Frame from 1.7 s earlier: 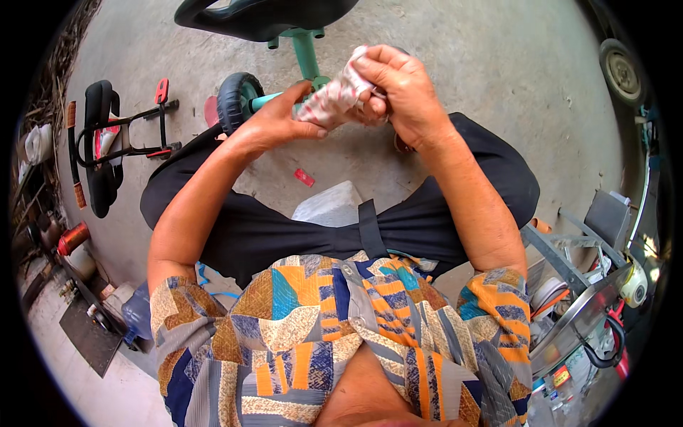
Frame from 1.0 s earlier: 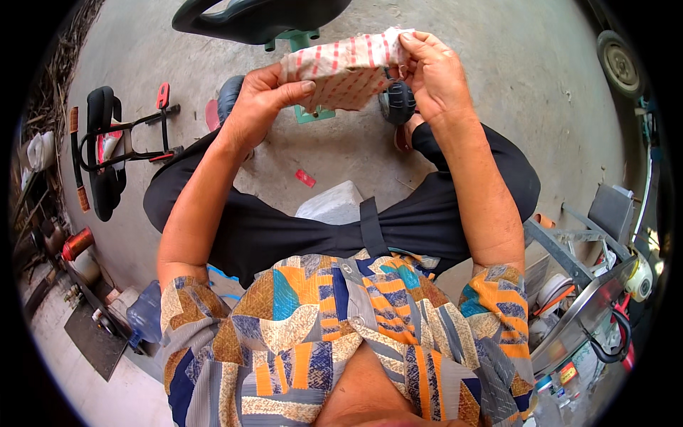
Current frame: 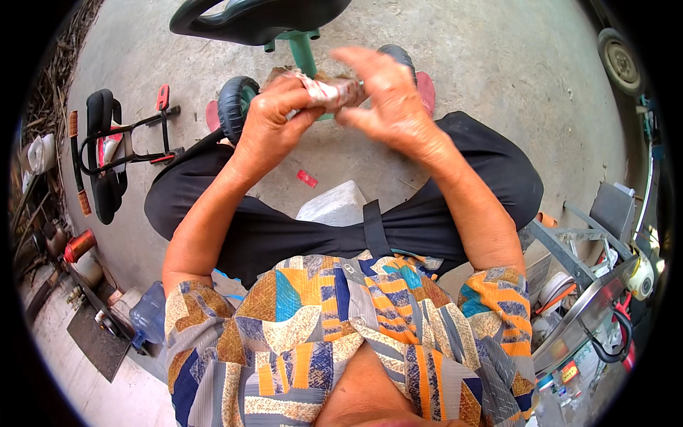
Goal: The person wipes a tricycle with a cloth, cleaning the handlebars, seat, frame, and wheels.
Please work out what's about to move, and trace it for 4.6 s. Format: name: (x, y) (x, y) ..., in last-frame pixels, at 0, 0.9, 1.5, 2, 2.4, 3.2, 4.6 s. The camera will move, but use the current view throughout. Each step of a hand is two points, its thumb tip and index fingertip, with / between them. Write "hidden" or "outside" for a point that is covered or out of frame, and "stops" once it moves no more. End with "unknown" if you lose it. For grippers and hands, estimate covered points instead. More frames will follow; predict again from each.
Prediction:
white cloth with red dashes: (326, 92) (393, 54) (329, 77) (330, 84) (362, 59) (421, 32) (364, 68)
green tricycle with black seat: (300, 47) (282, 56) (261, 59) (264, 58) (267, 61) (277, 60) (266, 55)
left hand: (318, 112)/(329, 99) (235, 1)/outside outside (241, 1)/outside (242, 0)/outside (235, 6)/outside (237, 13)/outside
right hand: (344, 107)/(343, 55) (420, 40)/(409, 32) (294, 102)/(285, 97) (338, 110)/(327, 106) (365, 42)/(363, 43) (436, 19)/(430, 15) (376, 87)/(379, 90)

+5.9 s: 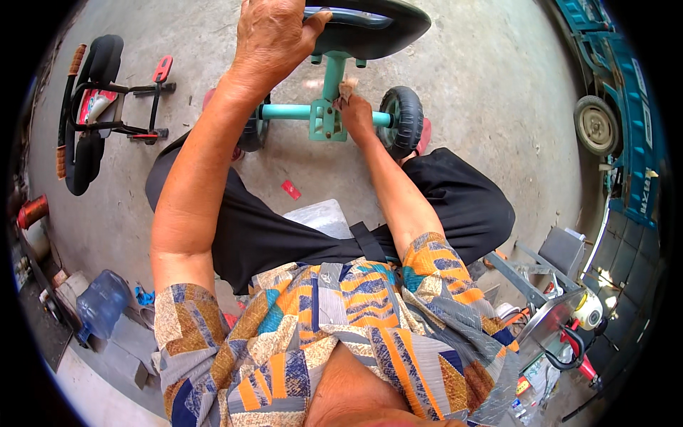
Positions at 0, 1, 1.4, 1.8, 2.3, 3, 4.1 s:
white cloth with red dashes: (347, 90) (345, 68) (347, 63) (363, 37) (333, 9) outside (387, 1)
green tricycle with black seat: (336, 66) (326, 60) (327, 57) (324, 82) (319, 63) stops
left hand: (317, 17)/outside (331, 10)/outside (327, 11)/outside (305, 7)/outside (291, 3)/outside (293, 6)/outside (300, 14)/outside
right hand: (340, 93)/(341, 93) (332, 102)/(328, 93) (365, 57)/(347, 44) (400, 19)/(391, 3) (361, 1)/outside outside outside

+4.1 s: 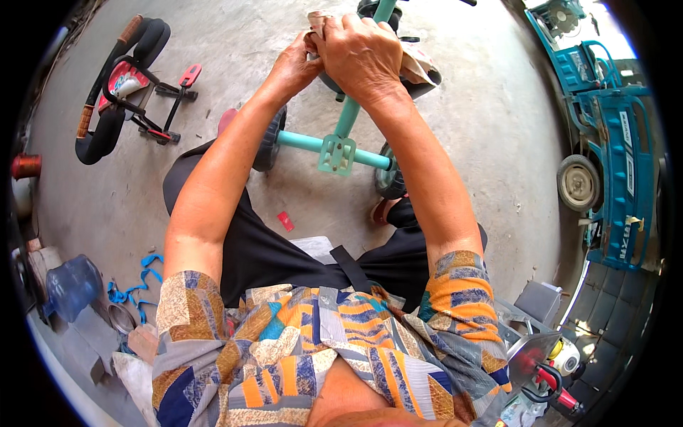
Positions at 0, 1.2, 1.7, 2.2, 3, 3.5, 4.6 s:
white cloth with red dashes: (411, 64) (424, 83) (401, 118) (407, 94) (375, 93) (337, 99) (364, 138)
green tricycle with black seat: (350, 108) (351, 71) (371, 74) stops
black child seat with red cushion: (125, 83) (125, 83) (125, 83) (137, 80) (175, 116) (165, 133) (184, 127)
left hand: (334, 59)/(322, 42) (280, 124)/(269, 107) (192, 42)/(180, 26) (123, 82)/(108, 86) (141, 173)/(131, 171) (106, 171)/(108, 177) (292, 128)/(317, 123)
right hand: (325, 31)/(341, 32) (445, 63)/(447, 68) (423, 103)/(425, 104) (423, 85)/(418, 87) (393, 87)/(380, 82) (342, 85)/(334, 86) (367, 91)/(351, 95)

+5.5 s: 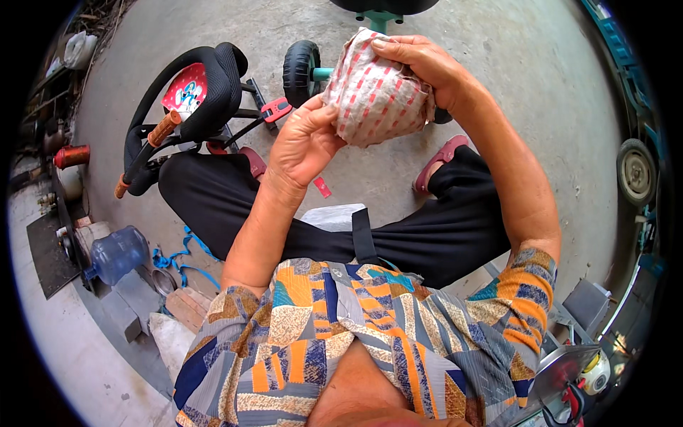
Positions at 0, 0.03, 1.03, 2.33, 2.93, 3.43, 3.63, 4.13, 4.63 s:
white cloth with red dashes: (376, 94) (374, 94) (380, 209) (275, 267) (289, 262) (273, 253) (206, 299) (250, 92) (242, 108)
left hand: (328, 102)/(340, 88) (330, 106)/(341, 91) (315, 348)/(384, 236) (269, 392)/(317, 294) (239, 331)/(295, 226) (241, 395)/(318, 316) (149, 292)/(182, 255) (113, 233)/(99, 186) (164, 332)/(146, 338)
right hand: (373, 45)/(364, 53) (372, 45)/(364, 53) (291, 149)/(291, 149) (263, 188)/(267, 176) (191, 198)/(199, 195) (219, 233)/(237, 227) (246, 288)/(273, 277) (254, 127)/(260, 132) (253, 141)/(265, 136)

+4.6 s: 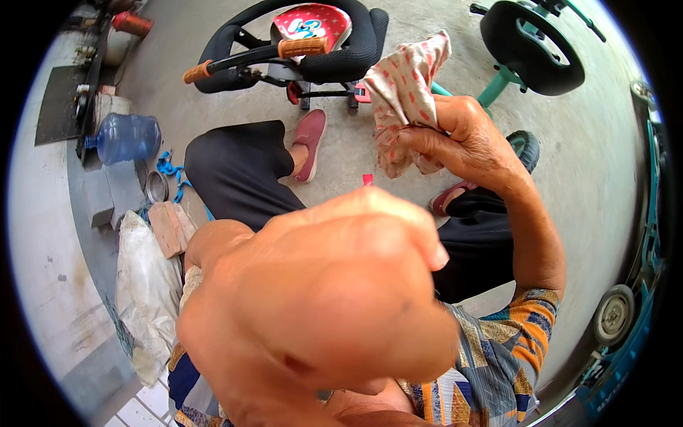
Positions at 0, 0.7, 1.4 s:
white cloth with red dashes: (406, 98) (400, 93) (404, 80)
left hand: (351, 358)/(373, 382) (137, 73)/(201, 35) (195, 51)/(214, 59)
right hand: (402, 137)/(406, 137) (408, 96)/(398, 112) (416, 64)/(412, 86)

